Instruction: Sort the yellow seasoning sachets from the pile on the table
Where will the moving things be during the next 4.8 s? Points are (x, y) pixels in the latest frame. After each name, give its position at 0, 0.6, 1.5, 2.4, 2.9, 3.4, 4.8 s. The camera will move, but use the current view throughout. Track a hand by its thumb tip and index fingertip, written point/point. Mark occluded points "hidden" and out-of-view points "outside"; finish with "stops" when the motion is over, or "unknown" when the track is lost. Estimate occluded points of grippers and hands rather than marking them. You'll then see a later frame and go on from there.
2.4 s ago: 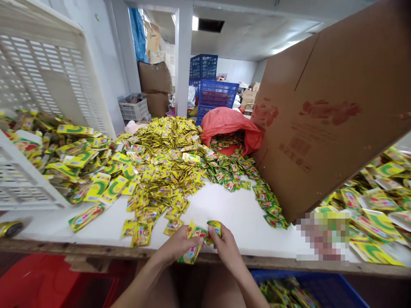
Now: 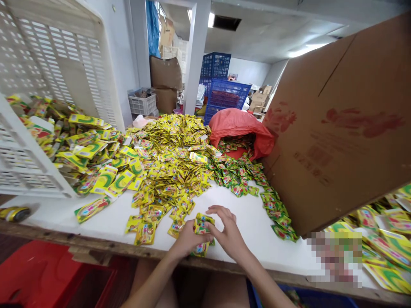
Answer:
yellow-green pouch: (202, 237) (200, 240) (200, 239) outside hidden hidden hidden
left hand: (213, 237)/(210, 229) (200, 233)/(193, 217) (200, 227)/(203, 227) unknown
right hand: (207, 223)/(205, 218) (209, 233)/(211, 223) (208, 229)/(204, 229) (357, 303)/(348, 298) (233, 237)/(231, 231) (216, 230)/(211, 230) (192, 238)/(189, 226)

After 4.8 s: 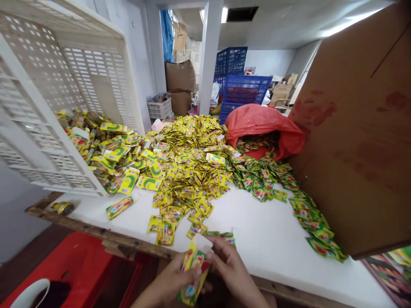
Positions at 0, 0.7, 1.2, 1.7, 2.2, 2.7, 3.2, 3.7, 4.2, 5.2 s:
yellow-green pouch: (195, 272) (181, 230) (186, 233) (190, 233) (213, 248) (222, 246) (224, 249) (221, 248) (221, 249) (227, 250)
small green sachet: (214, 236) (217, 233) (207, 234) (209, 231) (224, 223) (228, 228) hidden hidden hidden hidden
left hand: (197, 265)/(205, 252) (187, 230)/(190, 221) (194, 236)/(197, 231) (196, 235)/(200, 227) (226, 255)/(224, 250) (236, 255)/(236, 255) (238, 258)/(233, 236) (220, 242)/(213, 222) (222, 240)/(225, 237) (227, 237)/(231, 236)
right hand: (213, 246)/(208, 232) (215, 234)/(219, 233) (208, 232)/(212, 235) (206, 229)/(206, 230) (224, 223)/(223, 222) (228, 230)/(226, 224) (228, 237)/(228, 245) (231, 243)/(232, 236) (228, 238)/(223, 237) (236, 240)/(229, 236)

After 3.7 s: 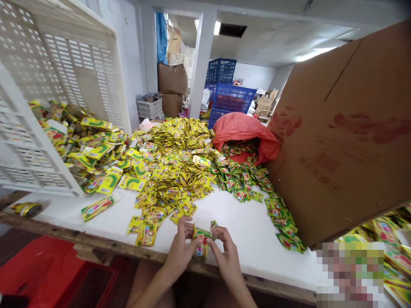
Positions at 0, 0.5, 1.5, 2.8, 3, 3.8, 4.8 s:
yellow-green pouch: (98, 208) (98, 208) (98, 208) (107, 203) (119, 205) (148, 204) (206, 240)
left hand: (201, 238)/(195, 220) (202, 236)/(205, 233) (206, 233)/(210, 232) (117, 206)/(107, 201) (130, 203)/(124, 199) (152, 207)/(153, 201) (215, 237)/(213, 234)
right hand: (210, 239)/(211, 232) (208, 234)/(203, 234) (214, 235)/(209, 232) (224, 258)/(221, 251) (190, 229)/(187, 230) (193, 232)/(190, 235) (213, 228)/(213, 224)

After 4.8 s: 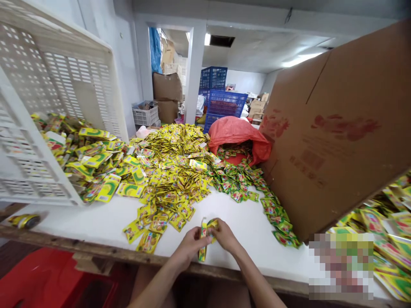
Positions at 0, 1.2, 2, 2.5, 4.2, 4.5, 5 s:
yellow-green pouch: (130, 190) (130, 190) (130, 190) (130, 190) hidden (151, 207) (158, 214)
bunch of green sachets: hidden hidden hidden (225, 180) (228, 177) (227, 202) (238, 247)
left hand: (212, 237)/(210, 234) (209, 244)/(200, 229) (202, 238)/(202, 234) (199, 231)/(202, 230) unknown
right hand: (210, 230)/(210, 226) (209, 225)/(205, 221) (208, 233)/(205, 234) (206, 233)/(204, 232) (218, 183)/(224, 176) (218, 219)/(217, 206) (226, 165)/(231, 162)

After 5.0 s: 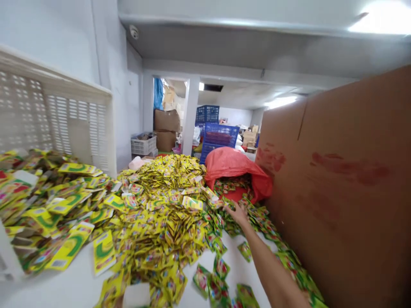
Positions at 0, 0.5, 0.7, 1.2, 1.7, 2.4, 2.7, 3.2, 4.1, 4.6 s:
yellow-green pouch: hidden hidden (221, 264) (213, 276) stops
bunch of green sachets: (232, 214) (231, 262) (230, 299) outside stops

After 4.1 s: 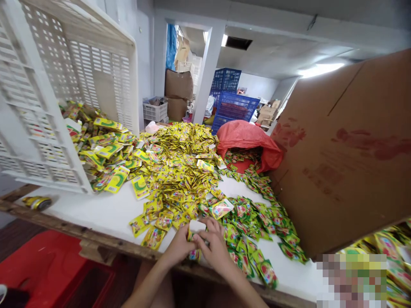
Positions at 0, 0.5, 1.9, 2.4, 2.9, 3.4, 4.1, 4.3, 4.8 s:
yellow-green pouch: (222, 208) (222, 208) (224, 207) (164, 205) (173, 219) (177, 221) (188, 240) (189, 242) (194, 243)
small green sachet: hidden hidden hidden hidden hidden (207, 206) (197, 225) stops
left hand: (201, 242)/(201, 224) (195, 234)/(197, 229) (228, 215)/(224, 200) (171, 206)/(166, 201) (179, 220)/(176, 216) (186, 225)/(184, 223) (199, 239)/(196, 237) (201, 242)/(198, 239) (204, 240)/(205, 232)

